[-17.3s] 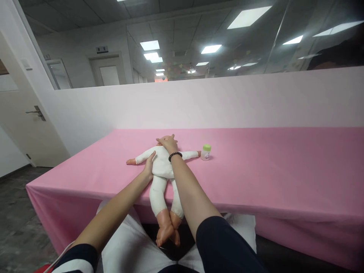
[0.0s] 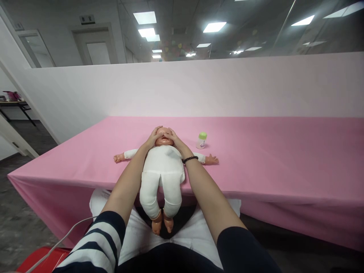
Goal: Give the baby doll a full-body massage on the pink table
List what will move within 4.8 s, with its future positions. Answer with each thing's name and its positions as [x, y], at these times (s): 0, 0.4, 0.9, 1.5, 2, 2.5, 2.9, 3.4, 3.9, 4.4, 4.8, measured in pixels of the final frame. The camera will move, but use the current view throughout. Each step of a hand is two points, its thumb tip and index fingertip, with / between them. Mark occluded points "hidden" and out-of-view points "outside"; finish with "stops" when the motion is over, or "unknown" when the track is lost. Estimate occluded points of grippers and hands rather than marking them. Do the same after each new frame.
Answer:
left hand: [163, 133]/[163, 127] [165, 143]/[163, 126] stops
right hand: [165, 133]/[167, 127] [165, 143]/[169, 126] [167, 142]/[169, 127] stops

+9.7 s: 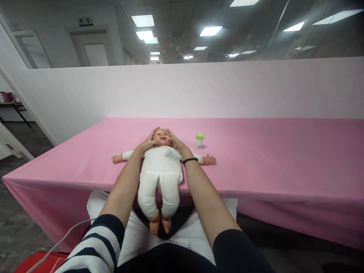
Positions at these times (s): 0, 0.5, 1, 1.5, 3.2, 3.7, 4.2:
right hand: [166, 137]/[168, 129] [171, 130]/[166, 129] stops

